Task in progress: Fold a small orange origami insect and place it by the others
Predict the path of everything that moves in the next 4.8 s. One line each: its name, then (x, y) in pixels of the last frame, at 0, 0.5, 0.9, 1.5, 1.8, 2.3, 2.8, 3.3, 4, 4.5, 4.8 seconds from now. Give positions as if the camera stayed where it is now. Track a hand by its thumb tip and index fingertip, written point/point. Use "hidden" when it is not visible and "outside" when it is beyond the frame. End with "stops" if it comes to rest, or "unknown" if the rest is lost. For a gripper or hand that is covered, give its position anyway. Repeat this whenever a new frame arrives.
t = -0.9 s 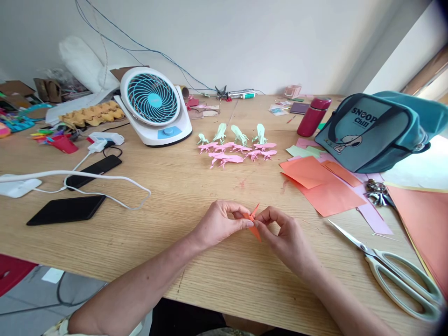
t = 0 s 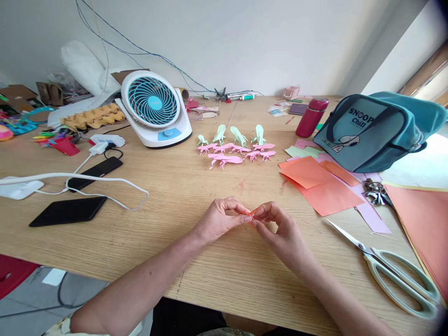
small orange origami insect: (252, 216) (254, 214) (254, 212) (256, 213) (255, 213) (251, 216) (249, 213) (250, 212) (250, 227) stops
left hand: (255, 220)/(253, 218) (256, 218)/(252, 215) (252, 215)/(250, 216) (255, 219)/(251, 216) (253, 216)/(252, 215) (253, 222)/(252, 215) (251, 216)/(253, 210) (255, 216)/(254, 217) (259, 226)/(254, 227) stops
right hand: (252, 219)/(254, 219) (249, 217)/(252, 223) (253, 215)/(254, 222) (253, 216)/(255, 224) (251, 218)/(254, 226) (252, 223)/(253, 231) (249, 222)/(247, 226) (250, 220)/(249, 224) (255, 220)/(251, 221) (256, 223)/(254, 226) (259, 224)/(258, 227)

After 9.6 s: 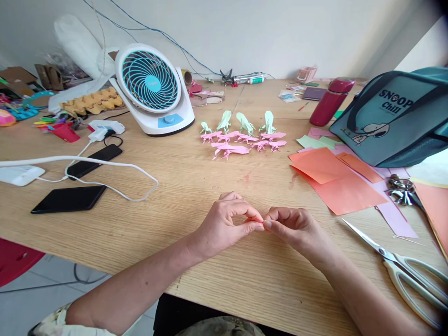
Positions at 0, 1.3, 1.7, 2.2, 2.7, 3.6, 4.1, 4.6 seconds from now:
right hand: (263, 222)/(265, 233) (264, 223)/(264, 231) (264, 225)/(266, 232) (265, 223)/(265, 231) (266, 221)/(266, 229) (274, 223)/(265, 227) (276, 227)/(263, 226) (271, 221)/(264, 224)

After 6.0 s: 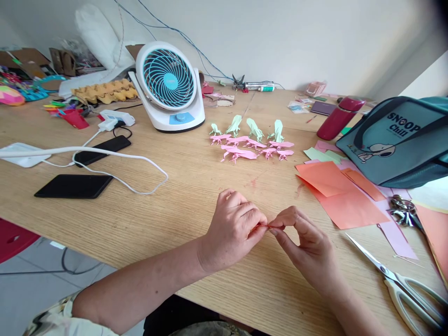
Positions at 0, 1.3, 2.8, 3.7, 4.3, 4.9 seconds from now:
small orange origami insect: (268, 226) (270, 223) (273, 214) stops
left hand: (266, 220)/(262, 229) (274, 223)/(269, 224) (274, 217)/(267, 214) (280, 217)/(271, 222) (281, 222)/(269, 224) (277, 217)/(266, 222)
right hand: (274, 229)/(271, 231) (265, 229)/(269, 242) (272, 221)/(267, 220) (276, 220)/(276, 223) stops

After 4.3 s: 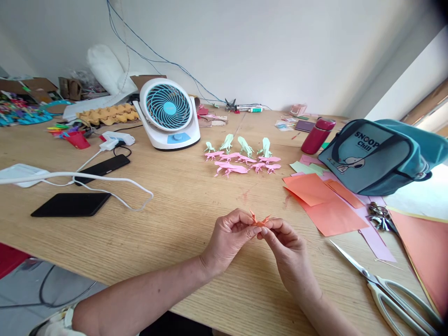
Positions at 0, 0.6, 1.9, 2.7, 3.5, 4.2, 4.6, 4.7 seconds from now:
small orange origami insect: (260, 223) (258, 223) (260, 225) (262, 231) (260, 222) (254, 221) (251, 228) (254, 233)
left hand: (266, 230)/(256, 233) (263, 225)/(255, 231) (267, 229)/(257, 233) (274, 234)/(262, 238) (267, 224)/(256, 232) (257, 217)/(256, 224) (261, 223)/(259, 231) (263, 226)/(262, 237)
right hand: (261, 228)/(262, 229) (261, 227)/(262, 230) (262, 230)/(264, 227) (263, 231)/(262, 235) (268, 224)/(265, 221) (263, 225)/(260, 229) (263, 226)/(253, 220) (262, 229)/(255, 224)

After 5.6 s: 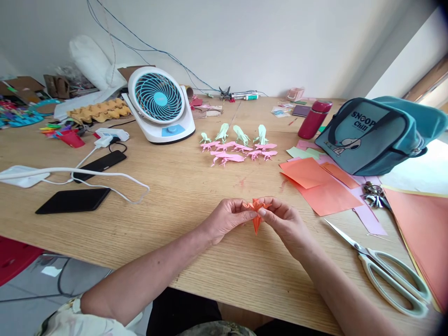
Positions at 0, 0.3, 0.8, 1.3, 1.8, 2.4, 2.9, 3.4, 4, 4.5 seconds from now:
small orange origami insect: (257, 214) (256, 213) (257, 213) (261, 211) (261, 215) (261, 210) (259, 210) (258, 209) (263, 207) (263, 206)
left hand: (263, 214)/(256, 219) (260, 214)/(251, 222) (264, 216)/(255, 222) (254, 213)/(258, 214) (255, 219)/(260, 223) (253, 213)/(251, 219) (256, 208)/(249, 212) (257, 206)/(248, 208) (257, 209)/(254, 212) (252, 207)/(252, 212)
right hand: (259, 209)/(256, 207) (259, 208)/(258, 211) (257, 210)/(256, 214) (260, 205)/(261, 211) (260, 209)/(260, 218) (258, 208)/(257, 213) (258, 207)/(258, 213) (256, 207)/(257, 212) (260, 205)/(259, 209) (254, 211)/(256, 212)

